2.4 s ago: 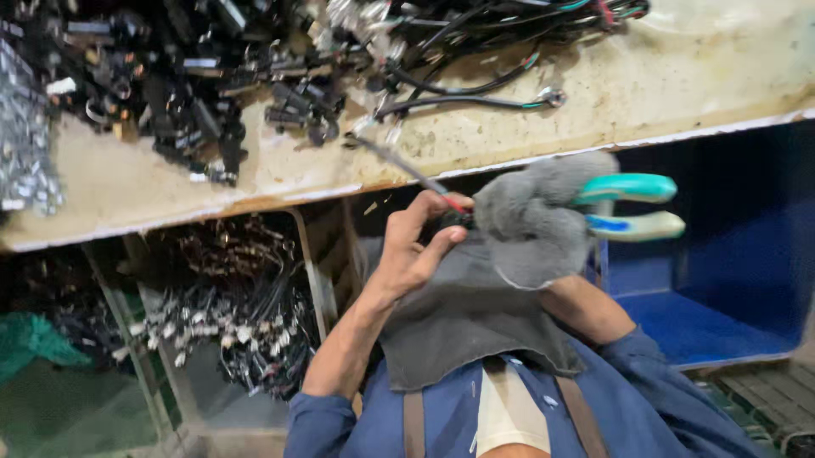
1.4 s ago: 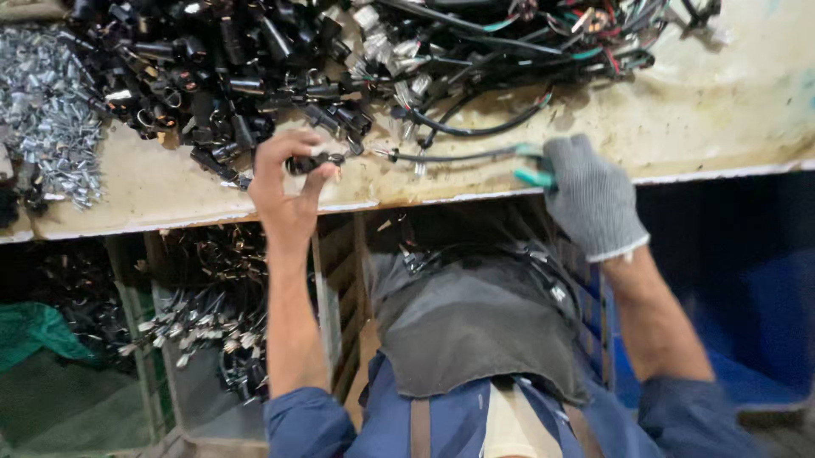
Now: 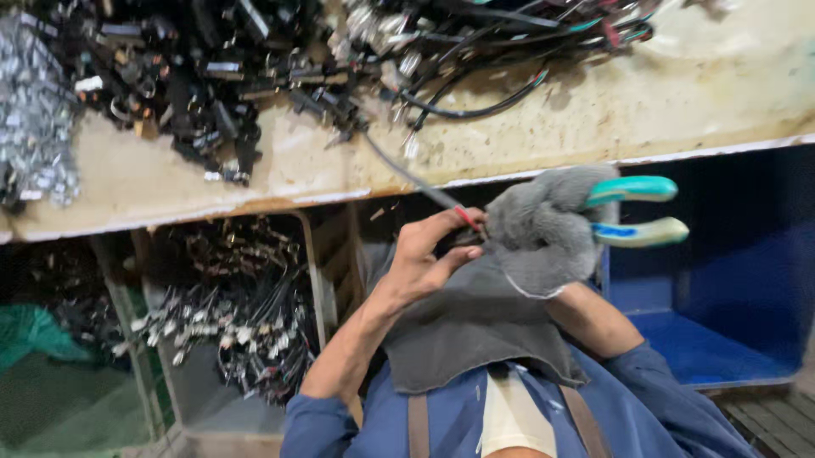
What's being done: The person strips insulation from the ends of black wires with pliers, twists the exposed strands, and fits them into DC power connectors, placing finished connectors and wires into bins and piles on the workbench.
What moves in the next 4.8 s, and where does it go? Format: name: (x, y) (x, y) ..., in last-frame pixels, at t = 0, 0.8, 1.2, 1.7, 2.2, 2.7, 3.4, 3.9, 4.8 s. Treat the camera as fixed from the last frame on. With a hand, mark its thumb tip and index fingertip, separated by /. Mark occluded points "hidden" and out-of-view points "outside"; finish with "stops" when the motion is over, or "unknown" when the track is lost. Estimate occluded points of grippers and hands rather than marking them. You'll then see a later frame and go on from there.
teal-handled pliers: (609, 212) (512, 30) (549, 164) (518, 143) (536, 205) (599, 139) (554, 107) (551, 111) (617, 208)
black sleeved wire: hidden hidden (465, 57) (467, 61) (432, 116) (470, 162) hidden hidden hidden
black barrel connector: hidden hidden (309, 116) (439, 221) (458, 218) (493, 245) hidden hidden hidden
black sleeved wire: (469, 114) (469, 114) (469, 114) (469, 114) (469, 114) (469, 114) (472, 88) (470, 86) (393, 208)
black barrel connector: hidden hidden hidden hidden (340, 101) (340, 101) (335, 101) (356, 112) (441, 231)
left hand: (478, 250)/(478, 218) (396, 206)/(408, 180) (311, 129)/(302, 105) (456, 233)/(457, 207) (477, 232)/(471, 198) (476, 261)/(502, 211) (323, 115)/(327, 83) (367, 135)/(361, 98) (467, 240)/(469, 216)
right hand: (538, 213)/(539, 210) (509, 30)/(533, 26) (528, 152)/(531, 136) (508, 155)/(510, 138) (509, 195)/(513, 195) (532, 154)/(544, 152) (544, 99)/(546, 68) (541, 123)/(553, 102) (509, 201)/(514, 216)

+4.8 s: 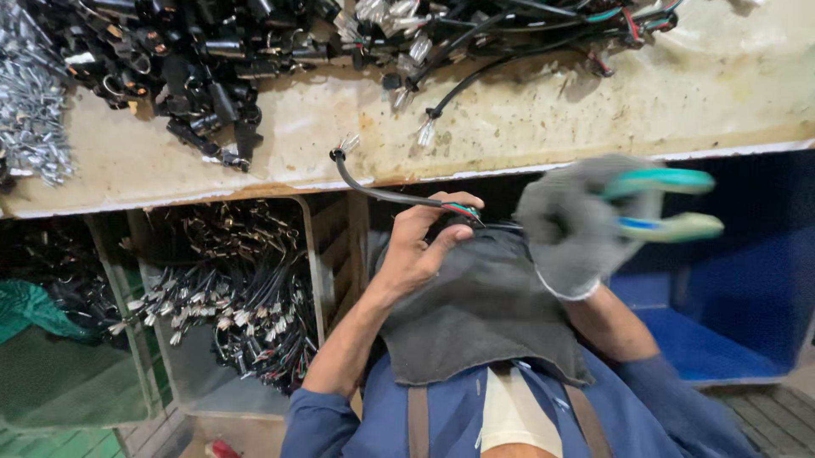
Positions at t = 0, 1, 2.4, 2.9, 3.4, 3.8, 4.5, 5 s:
teal-handled pliers: (630, 206) (565, 127) (610, 188) (583, 10) (525, 130) (533, 95) (658, 132) (655, 74)
black sleeved wire: (503, 59) (503, 59) (419, 184) hidden hidden hidden hidden hidden
black barrel connector: hidden hidden hidden hidden hidden (322, 52) (420, 212) (423, 177)
left hand: (472, 233)/(476, 209) (354, 116)/(354, 86) (474, 242)/(474, 211) (430, 187)/(433, 163) (337, 59)/(315, 24) (353, 86)/(330, 66) (431, 216)/(425, 191) (442, 177)/(444, 174)
right hand: (519, 195)/(522, 210) (571, 125)/(581, 114) (545, 197)/(543, 204) (611, 3)/outside (527, 119)/(551, 74) (530, 108)/(545, 79) (620, 113)/(640, 93) (601, 75)/(611, 73)

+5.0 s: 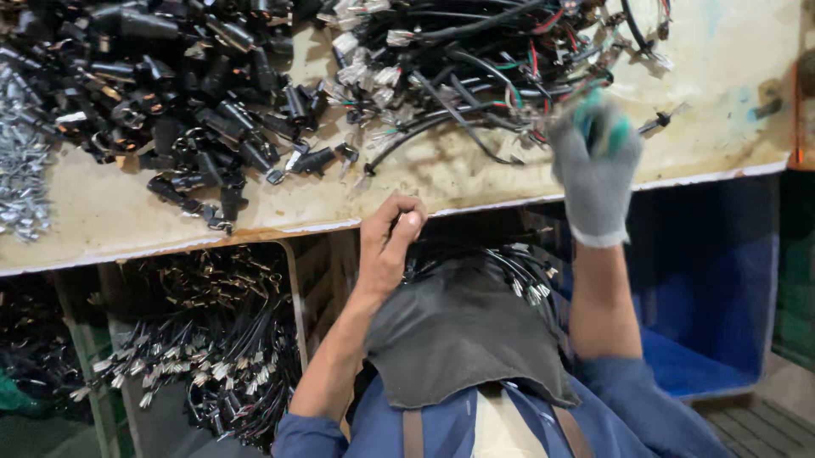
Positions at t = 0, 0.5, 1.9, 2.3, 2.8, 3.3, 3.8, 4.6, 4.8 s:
teal-handled pliers: (599, 125) (493, 175) (477, 178) (471, 258) (553, 179) (420, 28) (469, 165) (483, 165) (504, 134)
black sleeved wire: (458, 120) (447, 112) (434, 115) (429, 151) (411, 143) (489, 216) hidden hidden hidden
black barrel connector: (405, 219) (404, 196) (405, 183) (435, 235) (426, 223) hidden hidden hidden hidden
black sleeved wire: (420, 129) (420, 129) (420, 129) (420, 129) (420, 129) (420, 129) (403, 160) (427, 182) (448, 173)
black barrel connector: hidden hidden hidden hidden hidden hidden (244, 143) (291, 177) (439, 244)
left hand: (423, 218)/(425, 215) (425, 194)/(421, 180) (413, 189)/(421, 172) (455, 230)/(460, 215) (443, 224)/(444, 207) (490, 297)/(506, 242) (293, 162)/(266, 134) (320, 194)/(293, 173) (455, 252)/(434, 222)
right hand: (555, 125)/(563, 124) (504, 182)/(496, 159) (478, 180)/(474, 154) (459, 232)/(457, 225) (502, 175)/(501, 184) (421, 35)/(427, 11) (475, 142)/(470, 122) (506, 153)/(506, 129) (503, 136)/(507, 115)

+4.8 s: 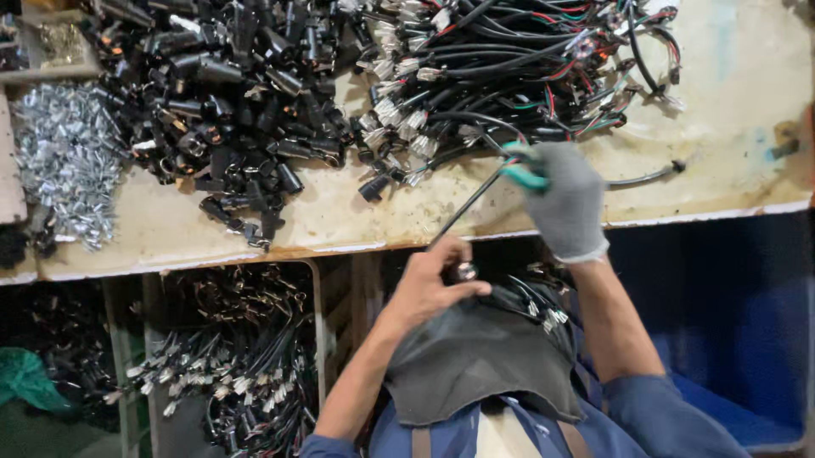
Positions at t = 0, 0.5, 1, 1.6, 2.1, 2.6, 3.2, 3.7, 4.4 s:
teal-handled pliers: (522, 169) (492, 241) (529, 179) (502, 233) (564, 211) (586, 174) (509, 227) (523, 89) (529, 200)
black sleeved wire: (469, 204) (449, 166) (435, 182) (402, 218) (391, 226) (386, 223) (385, 222) (390, 234) (338, 256)
black barrel connector: (458, 270) (441, 240) (445, 256) (450, 255) (446, 261) (445, 256) (446, 249) hidden hidden
black sleeved wire: (630, 182) (602, 183) (604, 204) (552, 221) hidden hidden hidden hidden hidden
black sleeved wire: hidden hidden (478, 139) (453, 171) (435, 175) (432, 175) (432, 167) hidden hidden
black sleeved wire: hidden hidden hidden (471, 162) (471, 162) (471, 162) (468, 159) (459, 162) (450, 165)
left hand: (474, 278)/(454, 248) (460, 251)/(457, 221) (452, 264)/(460, 245) (466, 257)/(464, 233) (455, 267)/(455, 245) (458, 263)/(459, 238) (444, 250)/(455, 228) (473, 309)/(482, 291) (403, 263)/(400, 256)
right hand: (521, 171)/(524, 152) (518, 219)/(509, 195) (501, 191)/(510, 181) (473, 249)/(472, 237) (512, 224)/(522, 226) (548, 192)/(551, 195) (499, 216)/(489, 205) (541, 69)/(545, 61) (522, 202)/(522, 180)

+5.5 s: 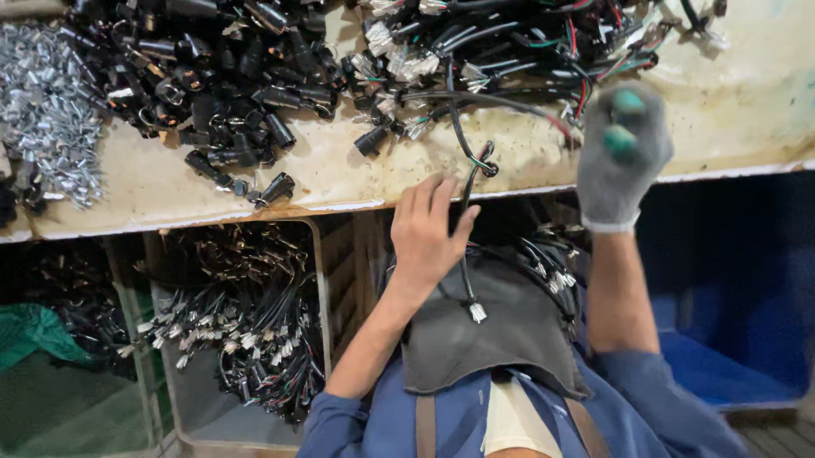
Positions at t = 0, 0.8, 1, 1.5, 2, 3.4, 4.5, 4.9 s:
teal-handled pliers: (621, 123) (555, 140) (483, 193) (517, 159) (509, 221) (514, 174) (530, 230) (587, 158)
black sleeved wire: (456, 114) (424, 149) (415, 157) (437, 141) (426, 158) hidden hidden hidden
black barrel connector: (371, 140) (371, 140) (371, 140) (411, 183) (451, 239) hidden hidden hidden
black sleeved wire: hidden hidden hidden hidden hidden (495, 109) (450, 141) (455, 157)
black barrel connector: hidden hidden hidden hidden hidden hidden (465, 232) (465, 249)
left hand: (474, 213)/(462, 183) (455, 167)/(472, 153) (435, 164)/(443, 142) (414, 200)/(419, 170) (472, 241)/(470, 216) (377, 59)/(349, 26) (481, 246)/(480, 214) (481, 263)/(478, 220)
right hand: (600, 114)/(604, 111) (549, 146)/(543, 128) (512, 196)/(495, 174) (510, 171)/(504, 145) (482, 231)/(487, 220) (519, 179)/(539, 166) (505, 223)/(513, 212) (515, 190)/(524, 188)

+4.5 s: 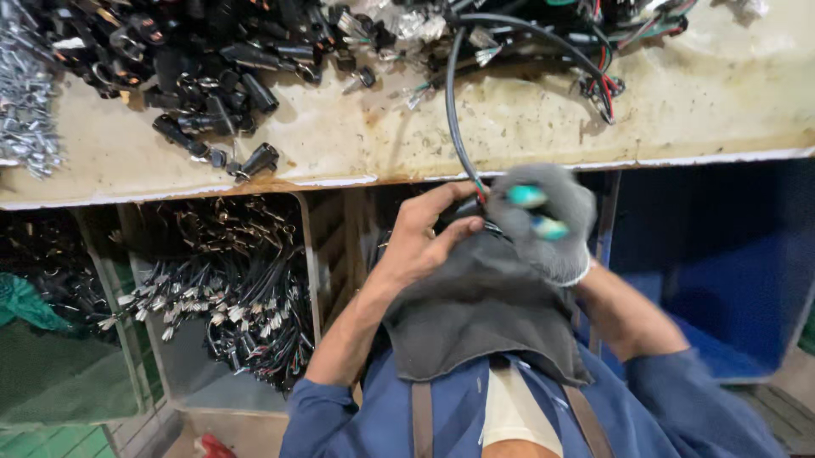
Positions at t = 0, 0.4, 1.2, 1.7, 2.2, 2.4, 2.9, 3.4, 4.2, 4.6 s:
teal-handled pliers: (535, 211) (603, 133) (581, 127) (599, 106) (501, 252) (564, 209) (537, 201) (621, 164) (544, 121) (546, 116)
black sleeved wire: (452, 108) (456, 127) hidden hidden hidden hidden hidden hidden hidden hidden
black barrel connector: (463, 210) (463, 228) hidden hidden hidden hidden hidden hidden hidden hidden
black sleeved wire: (548, 34) (548, 34) (545, 46) (540, 58) (450, 127) (468, 127) (451, 128) (453, 140) hidden hidden
black barrel connector: hidden hidden hidden (450, 172) (460, 214) (463, 217) (460, 229) (453, 239) hidden hidden
left hand: (480, 226)/(481, 191) (479, 243)/(478, 197) (322, 45)/outside (428, 176)/(449, 140) (489, 226)/(489, 199) (484, 226)/(482, 194) (481, 236)/(477, 202) (483, 248)/(473, 205) (385, 141)/(373, 124) (323, 77)/(307, 42)
right hand: (509, 202)/(518, 192) (521, 167)/(531, 164) (590, 139)/(603, 130) (607, 116)/(629, 105) (502, 242)/(501, 218) (523, 199)/(532, 192) (491, 223)/(503, 204) (549, 176)/(551, 180) (552, 110)/(563, 114) (552, 114)/(565, 111)

